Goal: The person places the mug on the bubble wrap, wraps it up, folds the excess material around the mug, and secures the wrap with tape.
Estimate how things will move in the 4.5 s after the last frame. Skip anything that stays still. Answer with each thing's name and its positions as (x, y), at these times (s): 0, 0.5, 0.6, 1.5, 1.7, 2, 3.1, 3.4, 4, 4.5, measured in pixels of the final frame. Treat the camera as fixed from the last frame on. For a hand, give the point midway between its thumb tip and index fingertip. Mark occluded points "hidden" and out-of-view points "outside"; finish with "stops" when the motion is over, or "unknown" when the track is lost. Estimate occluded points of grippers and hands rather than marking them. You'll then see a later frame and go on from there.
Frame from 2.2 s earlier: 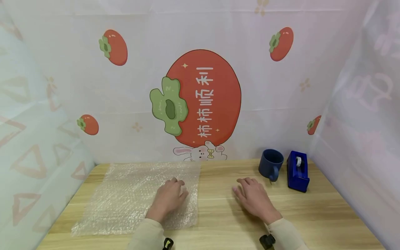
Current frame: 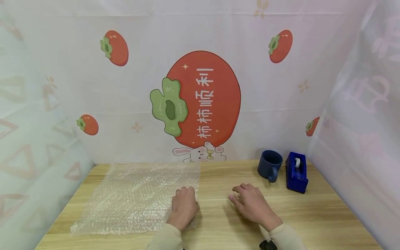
clear bubble wrap sheet: (145, 194) (151, 195) (154, 195) (176, 200) (177, 200) (177, 200) (177, 201) (177, 201) (178, 201) (189, 202)
left hand: (189, 204) (192, 201) (196, 201) (220, 203) (221, 204) (222, 205) (197, 198) (190, 197) (179, 197) (176, 198)
right hand: (228, 195) (228, 195) (228, 195) (236, 193) (236, 193) (236, 193) (226, 201) (224, 202) (225, 202) (236, 199)

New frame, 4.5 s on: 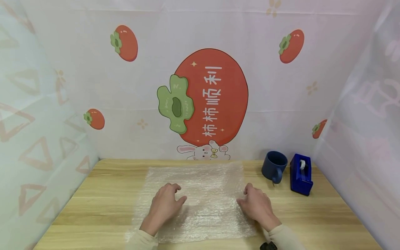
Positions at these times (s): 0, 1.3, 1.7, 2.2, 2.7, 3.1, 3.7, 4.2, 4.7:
clear bubble wrap sheet: (193, 200) (219, 197) stops
left hand: (180, 195) (185, 204) (187, 210) (187, 211) stops
right hand: (239, 199) (263, 198) (264, 195) (272, 183) (276, 177) (274, 178) (274, 173) stops

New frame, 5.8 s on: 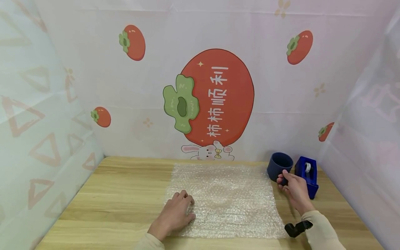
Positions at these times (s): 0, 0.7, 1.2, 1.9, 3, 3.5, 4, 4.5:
dark blue mug: (279, 167) (283, 164) (270, 164) (251, 173) (229, 183) (223, 185) stops
right hand: (279, 173) (282, 170) (272, 171) (254, 182) (232, 193) (225, 195) (221, 196) (221, 198)

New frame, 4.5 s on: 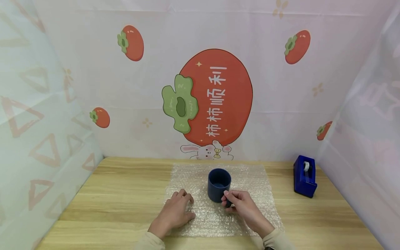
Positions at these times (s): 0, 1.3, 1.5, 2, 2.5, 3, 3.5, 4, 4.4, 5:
right hand: (220, 197) (218, 201) (216, 200) (213, 200) (218, 205) (235, 211) (249, 221) (257, 223) (261, 222) (262, 222)

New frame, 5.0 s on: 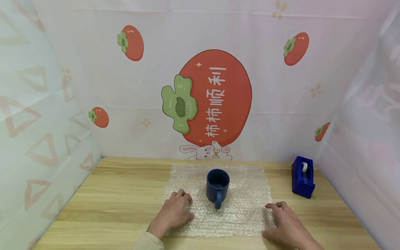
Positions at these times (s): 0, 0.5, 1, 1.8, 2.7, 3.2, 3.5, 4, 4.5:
clear bubble wrap sheet: (221, 197) (220, 198) (220, 197) (218, 197) (211, 197) (208, 195) stops
right hand: (260, 222) (260, 223) (267, 224) (259, 196) (231, 175) (216, 170) (211, 171) (207, 172) (206, 172)

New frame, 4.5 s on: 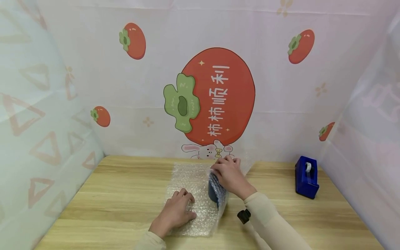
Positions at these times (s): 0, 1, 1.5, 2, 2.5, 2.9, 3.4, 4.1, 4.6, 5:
left hand: (192, 211) (192, 211) (193, 211) (192, 211) (193, 211) (193, 211) (184, 192) (170, 179) (179, 172) (182, 171)

